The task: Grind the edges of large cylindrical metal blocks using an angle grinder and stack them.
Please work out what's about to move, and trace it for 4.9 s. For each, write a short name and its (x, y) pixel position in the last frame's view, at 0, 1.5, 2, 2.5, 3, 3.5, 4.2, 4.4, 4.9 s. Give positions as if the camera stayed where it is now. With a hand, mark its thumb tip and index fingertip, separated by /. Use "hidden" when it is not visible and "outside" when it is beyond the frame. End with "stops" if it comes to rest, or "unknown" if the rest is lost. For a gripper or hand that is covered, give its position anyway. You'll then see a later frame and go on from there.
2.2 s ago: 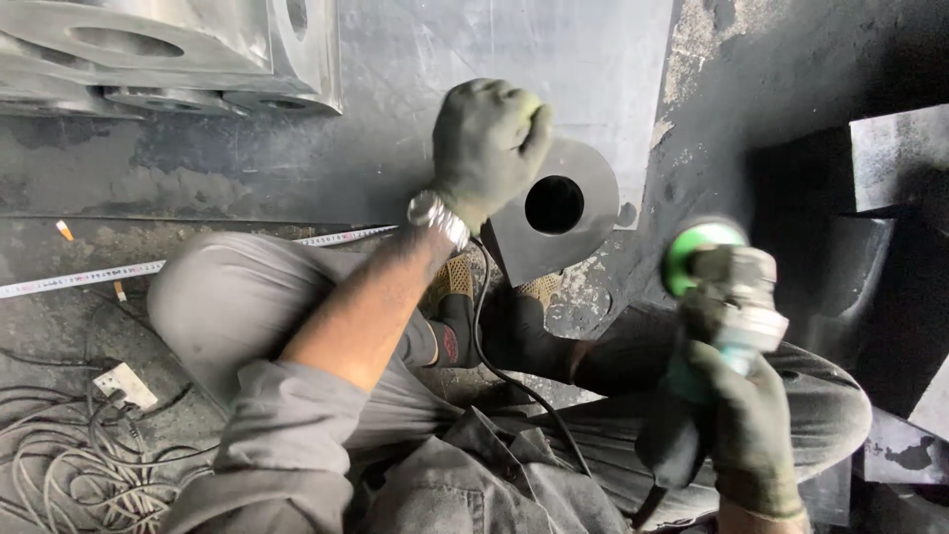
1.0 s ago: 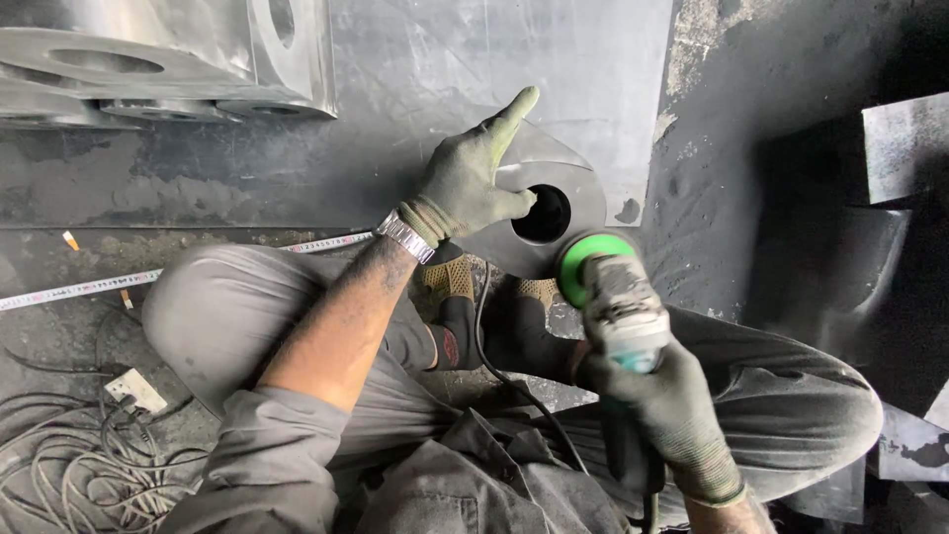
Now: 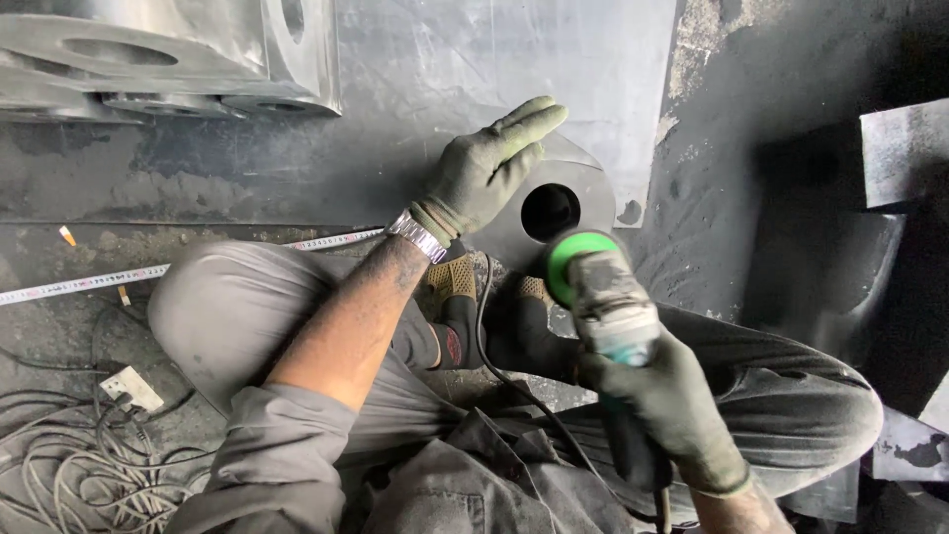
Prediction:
angle grinder with green disc: (620, 341) (637, 362) (610, 349) (569, 340) (618, 374) (631, 363) (661, 317) (627, 371) (615, 387)
left hand: (535, 149)/(558, 111) (531, 160)/(565, 127) (533, 160)/(566, 132) (535, 161)/(567, 127) (530, 160)/(564, 130) (529, 155)/(562, 128) (528, 153)/(559, 124) (526, 154)/(558, 123) (529, 162)/(530, 107)
right hand: (595, 369)/(599, 328) (613, 382)/(611, 351) (597, 392)/(594, 344) (556, 385)/(554, 318) (588, 403)/(592, 363) (627, 393)/(620, 349) (631, 336)/(633, 308) (607, 404)/(607, 364) (596, 417)/(595, 375)

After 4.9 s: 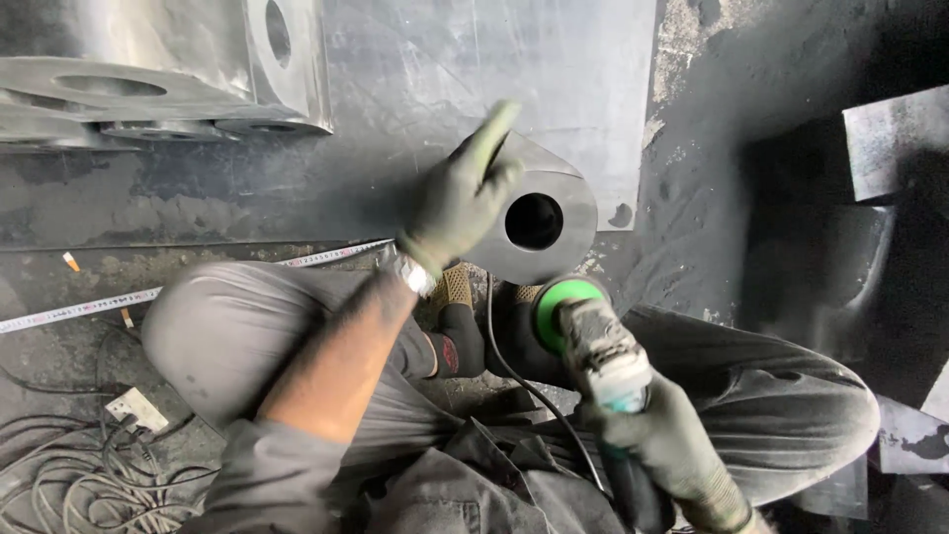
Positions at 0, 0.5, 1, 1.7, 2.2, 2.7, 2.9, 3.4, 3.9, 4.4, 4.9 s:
angle grinder with green disc: (615, 389) (586, 381) (614, 347) (572, 365) (564, 359) (589, 348) (568, 336) (553, 331) (603, 359) (603, 348) (621, 340)
left hand: (518, 170)/(516, 116) (508, 188)/(537, 114) (504, 196)/(537, 119) (504, 191)/(539, 115) (535, 157)/(544, 120) (530, 156)/(542, 127) (527, 152)/(542, 128) (526, 145)/(541, 132) (523, 151)/(534, 137) (517, 149)/(529, 137) (515, 147)/(526, 136)
right hand: (597, 419)/(595, 378) (556, 406)/(571, 355) (588, 374)/(598, 332) (557, 405)/(551, 336) (548, 394)/(546, 334) (574, 384)/(569, 332) (556, 377)/(553, 319) (537, 363)/(547, 301) (587, 399)/(585, 347) (584, 386)/(582, 336) (634, 322)/(613, 328)

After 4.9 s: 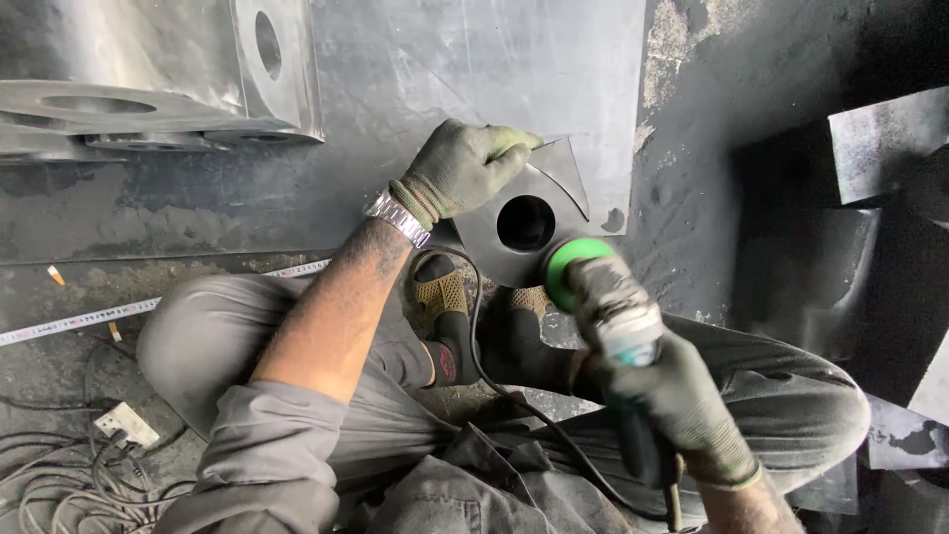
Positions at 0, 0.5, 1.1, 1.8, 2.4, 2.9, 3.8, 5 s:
angle grinder with green disc: (627, 341) (661, 396) (670, 400) (636, 381) (615, 377) (609, 379) (664, 387) (659, 394)
dark cylindrical block with bore hole: (522, 218) (526, 233) (551, 230) (556, 247) (551, 245) (549, 245) (550, 252) (553, 258)
left hand: (524, 153)/(534, 141) (519, 226)/(439, 177) (544, 205)/(622, 150) (557, 218)/(569, 160) (555, 196)/(571, 165) (554, 194)/(569, 163) (550, 188)/(572, 173) (540, 188)/(560, 183)
right hand: (640, 324)/(618, 330) (641, 405)/(638, 405) (649, 407)/(648, 401) (610, 394)/(611, 372) (593, 403)/(596, 368) (585, 404)/(590, 369) (641, 403)/(644, 383) (636, 412)/(639, 393)

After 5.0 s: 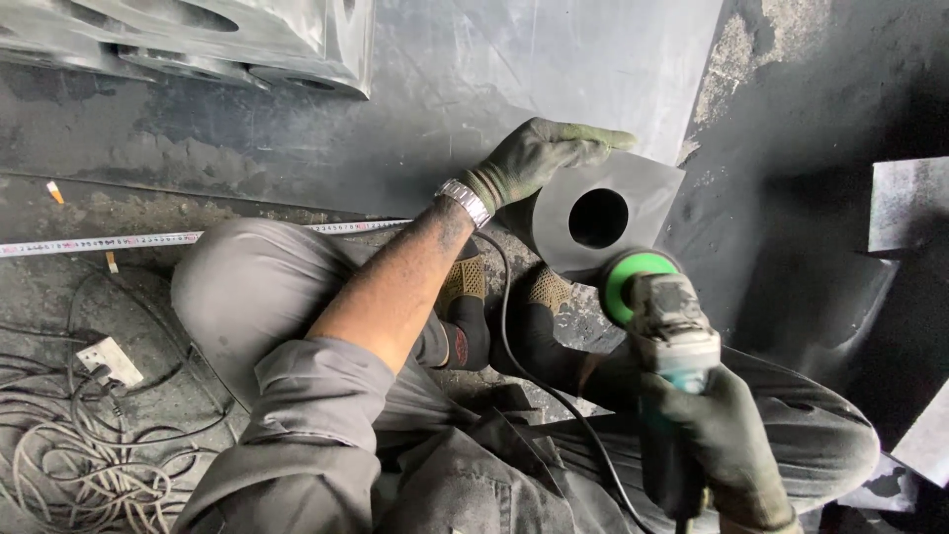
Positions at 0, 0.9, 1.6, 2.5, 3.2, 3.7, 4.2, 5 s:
angle grinder with green disc: (676, 371) (686, 335) (655, 377) (668, 340) (675, 335) (682, 346) (684, 342) (669, 328)
dark cylindrical block with bore hole: (595, 217) (596, 206) (603, 197) (649, 162) stops
left hand: (587, 144)/(606, 143) (579, 135)/(602, 129) (579, 125)/(602, 116) (660, 412)/(659, 389) (651, 403)/(649, 398) (643, 432)/(643, 420) (643, 437)/(655, 422) (636, 411)/(629, 406)
right hand: (652, 386)/(653, 369) (664, 345)/(663, 326) (635, 414)/(632, 364) (676, 366)/(654, 329) (675, 362)/(655, 328) (680, 375)/(663, 340) (683, 368)/(665, 335) (664, 358)/(653, 319)

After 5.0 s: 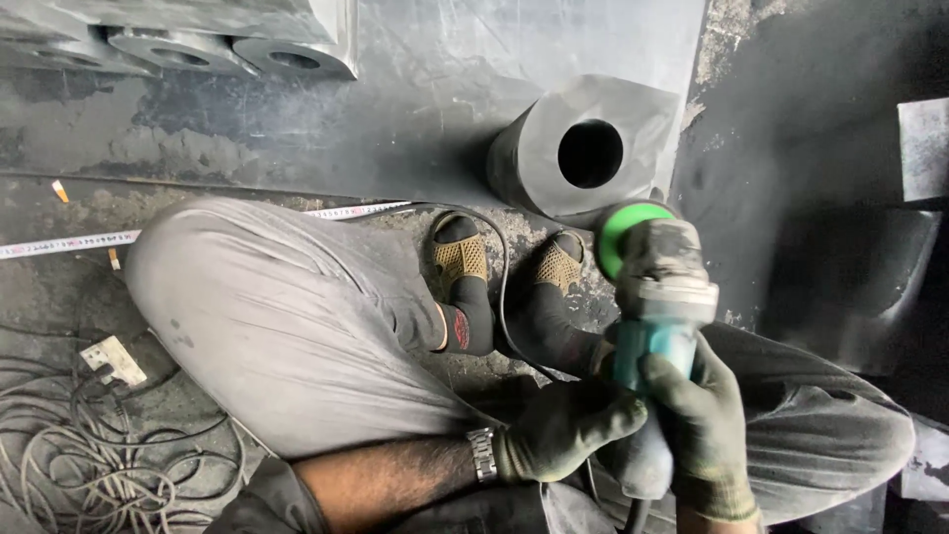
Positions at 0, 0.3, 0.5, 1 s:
angle grinder with green disc: (658, 329) (629, 323) (688, 356) (661, 365)
left hand: (630, 416)/(626, 411) (602, 416)/(617, 409) (649, 443)/(639, 421) (633, 444)/(632, 434)
right hand: (652, 362)/(644, 320) (625, 360)/(616, 315) (685, 389)/(677, 345) (656, 393)/(650, 353)

